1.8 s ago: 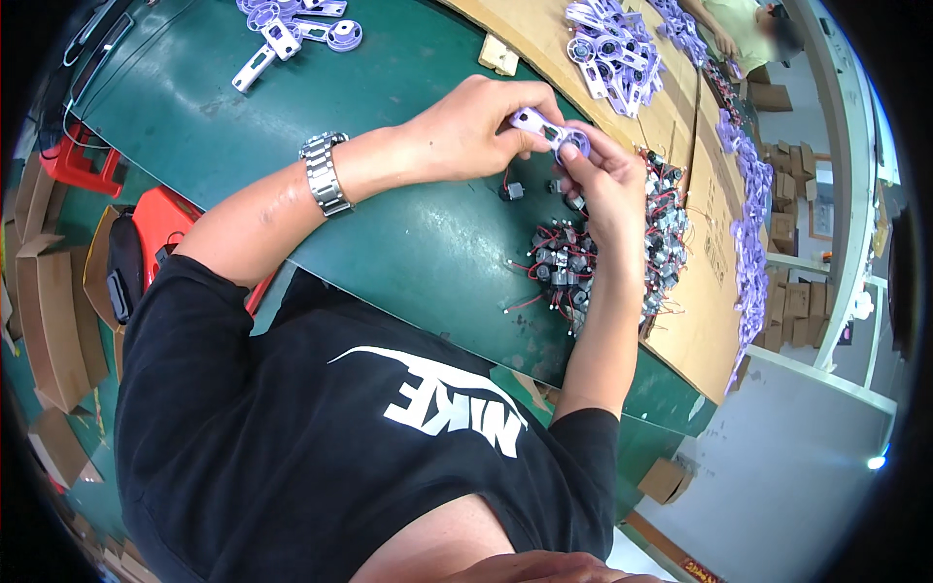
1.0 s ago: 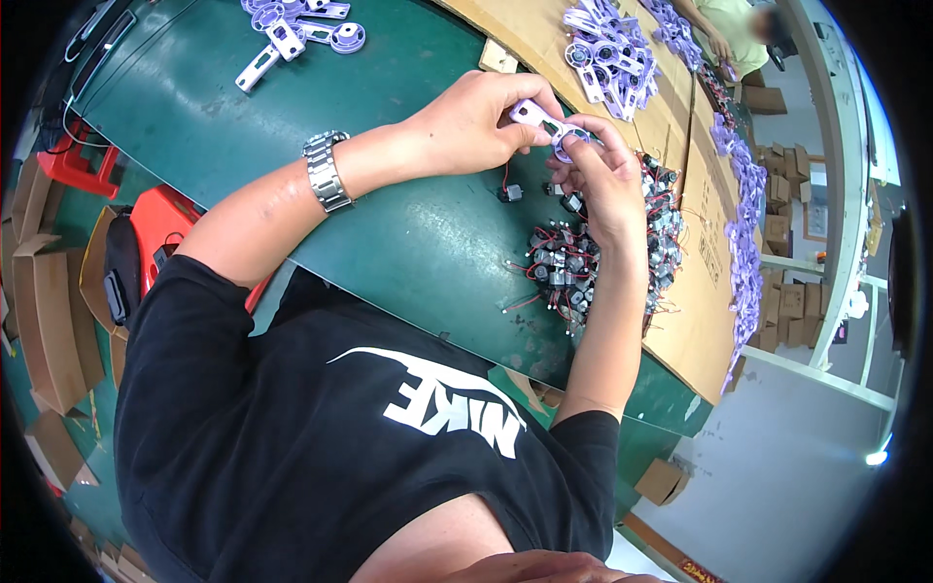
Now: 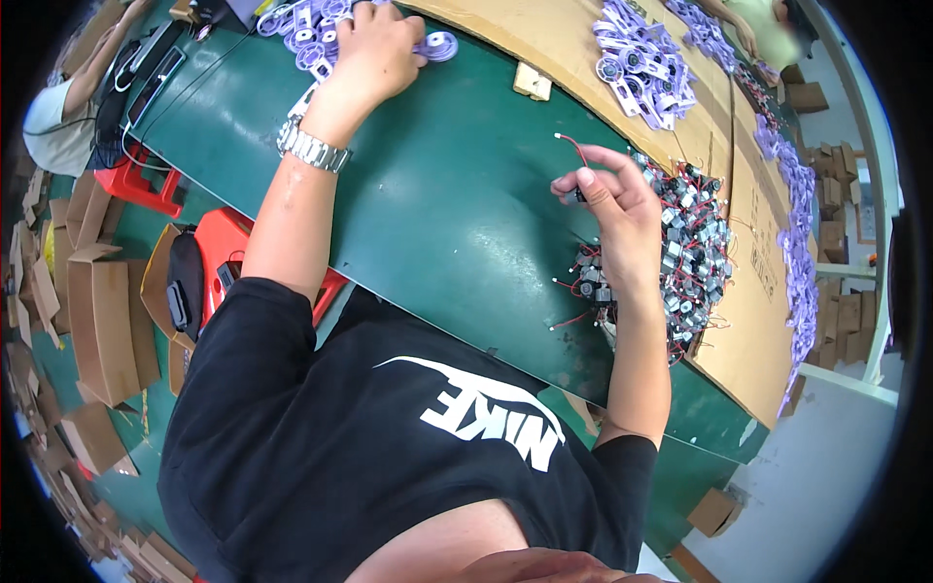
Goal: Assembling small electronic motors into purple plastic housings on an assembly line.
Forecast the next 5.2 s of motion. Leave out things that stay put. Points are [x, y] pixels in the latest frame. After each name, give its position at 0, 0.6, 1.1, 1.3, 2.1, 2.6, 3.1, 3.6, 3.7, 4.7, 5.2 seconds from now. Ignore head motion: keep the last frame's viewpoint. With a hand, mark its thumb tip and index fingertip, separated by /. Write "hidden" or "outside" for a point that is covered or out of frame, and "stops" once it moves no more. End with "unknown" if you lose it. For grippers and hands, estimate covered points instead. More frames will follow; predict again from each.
purple plastic housing: [429, 48] [584, 132] [582, 137] [581, 140] [571, 145] [572, 150] [569, 149] [573, 147] [573, 151] [560, 143] [565, 144]
small motor with wires: [580, 192] [651, 177] [646, 171] [636, 171] [607, 173] [611, 175] [614, 177] [617, 179] [615, 171] [594, 157] [584, 150]
left hand: [413, 55]/[418, 35] [574, 107]/[577, 115] [573, 115]/[581, 125] [572, 117]/[583, 128] [570, 123]/[575, 127] [573, 128]/[580, 131] [570, 128]/[575, 132] [566, 124]/[565, 130] [567, 127]/[565, 133] [562, 125]/[555, 125] [564, 128]/[558, 125]
right hand: [586, 170]/[575, 161] [622, 149]/[625, 145] [616, 148]/[621, 146] [610, 149]/[616, 145] [592, 162]/[594, 152] [595, 159]/[599, 155] [584, 163]/[587, 155] [591, 159]/[592, 150] [593, 156]/[594, 147] [583, 165]/[582, 137] [596, 165]/[594, 141]

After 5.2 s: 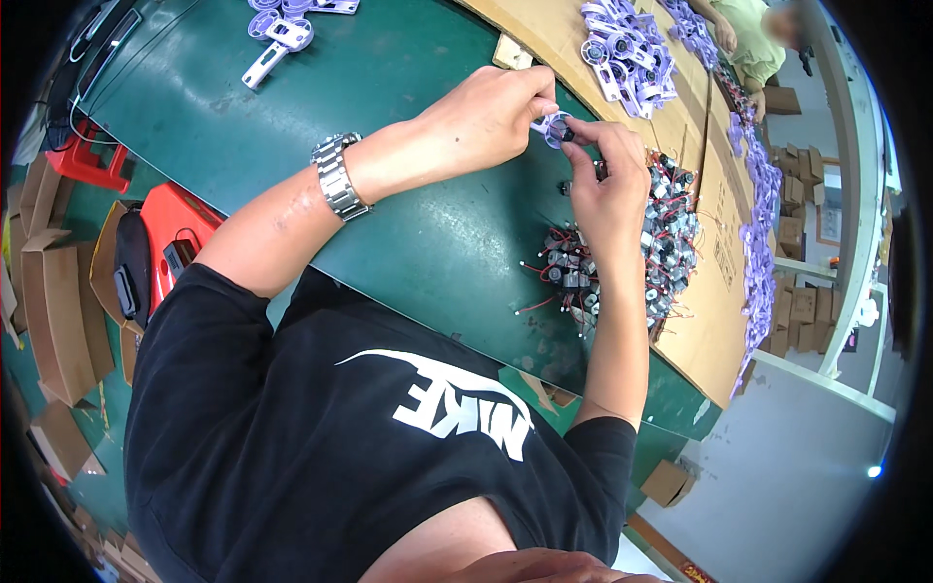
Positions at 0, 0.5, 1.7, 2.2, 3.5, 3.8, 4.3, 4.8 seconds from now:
purple plastic housing: [548, 125] [566, 146] hidden hidden hidden hidden hidden hidden
purple plastic housing: [268, 60] [268, 60] hidden [472, 72] [546, 141] [546, 135] stops
small motor with wires: hidden hidden [573, 190] [582, 173] hidden hidden hidden hidden
left hand: [545, 107]/[538, 103] [554, 128]/[558, 122] [332, 52]/[305, 30] [454, 63]/[455, 64] [530, 143]/[550, 131] stops
right hand: [574, 148]/[575, 124] [563, 157]/[564, 126] [653, 100]/[646, 86] [585, 181]/[580, 159] [586, 152]/[590, 145] [577, 158]/[583, 149] [581, 160]/[589, 154] [567, 159]/[576, 143]

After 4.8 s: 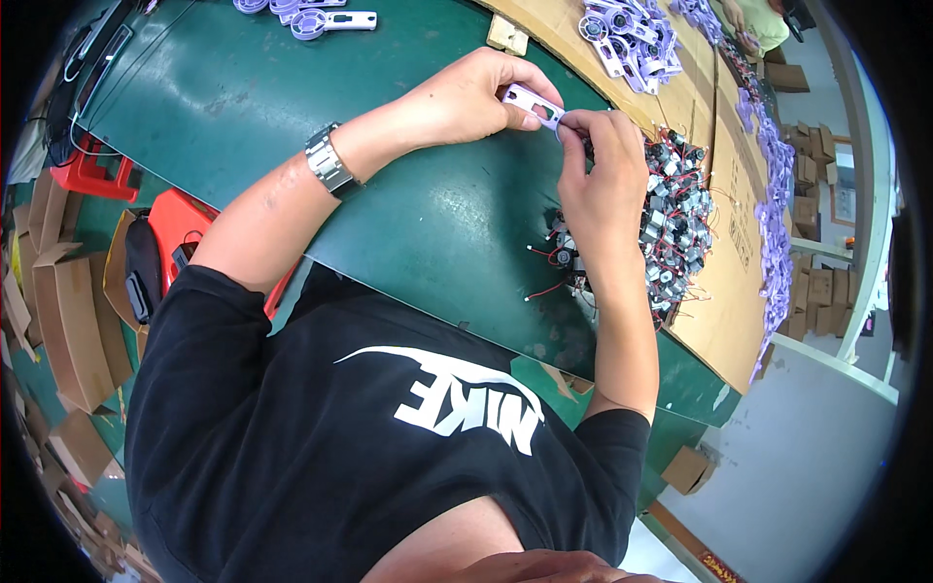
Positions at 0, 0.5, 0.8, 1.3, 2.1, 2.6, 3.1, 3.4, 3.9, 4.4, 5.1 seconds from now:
purple plastic housing: [542, 111] [540, 106] [542, 113] [541, 108] [553, 125] [551, 110] [667, 18] hidden hidden hidden hidden
purple plastic housing: [332, 22] [332, 22] [332, 22] [332, 22] [332, 22] [332, 22] [360, 16] [405, 11] [509, 60] [536, 88] [551, 100]
small motor with wires: hidden hidden hidden hidden hidden hidden hidden hidden [666, 170] [589, 178] hidden
left hand: [534, 121]/[553, 105] [531, 116]/[547, 101] [535, 121]/[542, 104] [533, 117]/[543, 101] [538, 127]/[554, 116] [539, 116]/[551, 100] [342, 26]/[337, 14] [445, 14]/outside [520, 41]/[529, 48] [530, 69]/[527, 80] [541, 85]/[544, 96]
right hand: [570, 138]/[577, 120] [571, 132]/[578, 107] [570, 137]/[576, 120] [573, 137]/[585, 117] [568, 134]/[559, 118] [568, 115]/[556, 106] [650, 85]/[659, 77] [599, 145]/[615, 144] [704, 128]/[679, 125] [590, 127]/[577, 120] [561, 126]/[573, 120]

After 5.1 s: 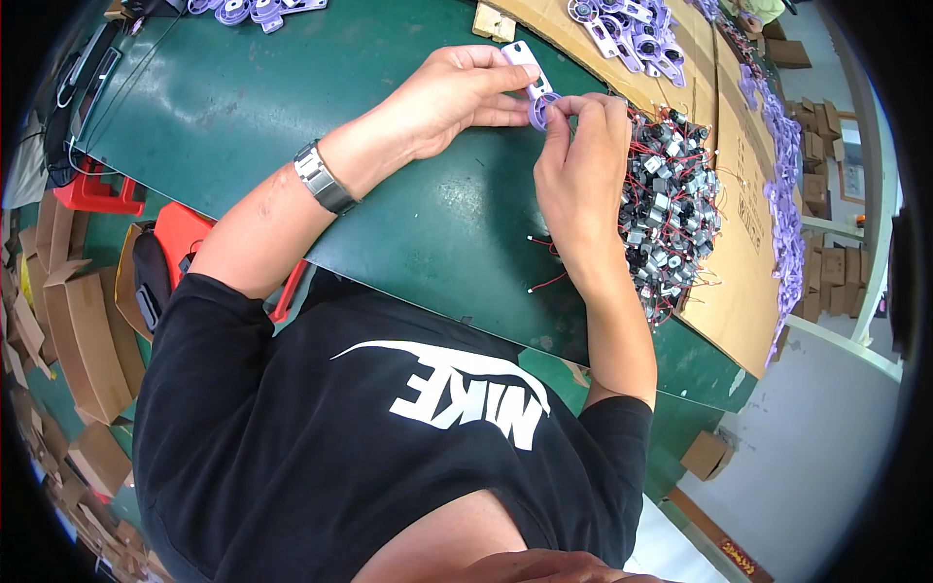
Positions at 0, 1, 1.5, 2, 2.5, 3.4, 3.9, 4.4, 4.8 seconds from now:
purple plastic housing: [534, 85] [528, 74] [521, 70] [532, 69] [528, 68] [551, 83] [537, 69] [642, 7] outside
small motor with wires: hidden hidden [542, 105] [554, 100] [548, 100] [566, 110] [555, 101] hidden hidden
left hand: [530, 70]/[536, 82] [529, 58]/[536, 69] [525, 62]/[530, 64] [529, 75]/[519, 72] [529, 69]/[531, 70] [543, 81]/[550, 86] [538, 65]/[541, 73] [303, 5]/outside outside
right hand: [555, 112]/[567, 104] [567, 117]/[564, 88] [551, 106]/[567, 75] [547, 111]/[565, 100] [546, 113]/[564, 98] [553, 104]/[549, 93] [563, 82]/[544, 80] [649, 2]/[629, 15] [671, 9]/[646, 0]

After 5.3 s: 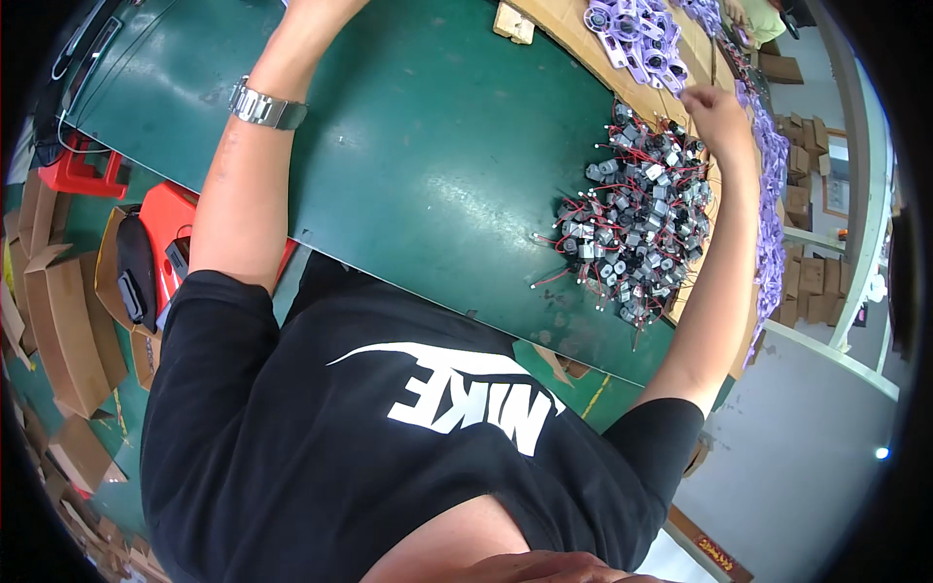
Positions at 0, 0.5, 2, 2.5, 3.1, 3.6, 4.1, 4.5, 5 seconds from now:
purple plastic housing: hidden [511, 40] [558, 81] [561, 80] [562, 79] [559, 84] [545, 90] [537, 85] [544, 82]
small motor with wires: hidden [708, 119] [621, 144] hidden hidden [555, 133] [546, 134] [541, 125] [561, 109]
left hand: outside [518, 13]/[530, 14] [554, 60]/[567, 49] [554, 61]/[567, 47] [555, 65]/[569, 49] [555, 75]/[571, 53] [540, 82]/[555, 59] [533, 81]/[549, 61] [546, 77]/[556, 56]
right hand: [686, 97]/[684, 92] [698, 122]/[700, 110] [589, 106]/[587, 104] [584, 122]/[586, 110] [579, 114]/[587, 115] [575, 117]/[583, 109] [578, 144]/[579, 126] [530, 140]/[553, 118] [559, 119]/[573, 99]

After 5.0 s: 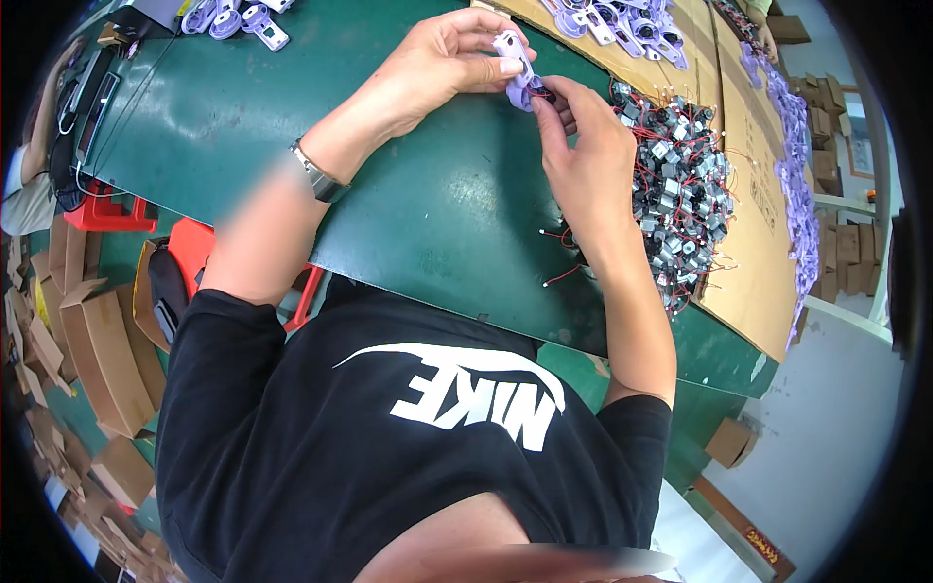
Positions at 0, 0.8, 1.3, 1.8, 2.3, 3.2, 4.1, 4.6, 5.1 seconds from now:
purple plastic housing: [518, 70] [533, 62] [534, 54] [520, 67] [523, 64] [526, 56] [522, 69] [515, 66] [529, 64]
small motor with wires: [542, 95] [545, 88] [557, 83] [552, 88] [548, 89] [559, 87] [564, 86] [551, 88] [555, 95]
left hand: [516, 64]/[525, 40] [517, 71]/[526, 60] [508, 55]/[515, 55] [523, 70]/[533, 37] [520, 71]/[541, 49] [533, 71]/[544, 52] [510, 61]/[526, 60] [506, 72]/[528, 51] [533, 67]/[556, 58]
right hand: [542, 106]/[552, 81] [531, 101]/[547, 84] [533, 101]/[550, 77] [530, 107]/[555, 70] [536, 102]/[547, 83] [556, 103]/[565, 64] [557, 99]/[568, 67] [556, 109]/[558, 72] [561, 111]/[562, 79]

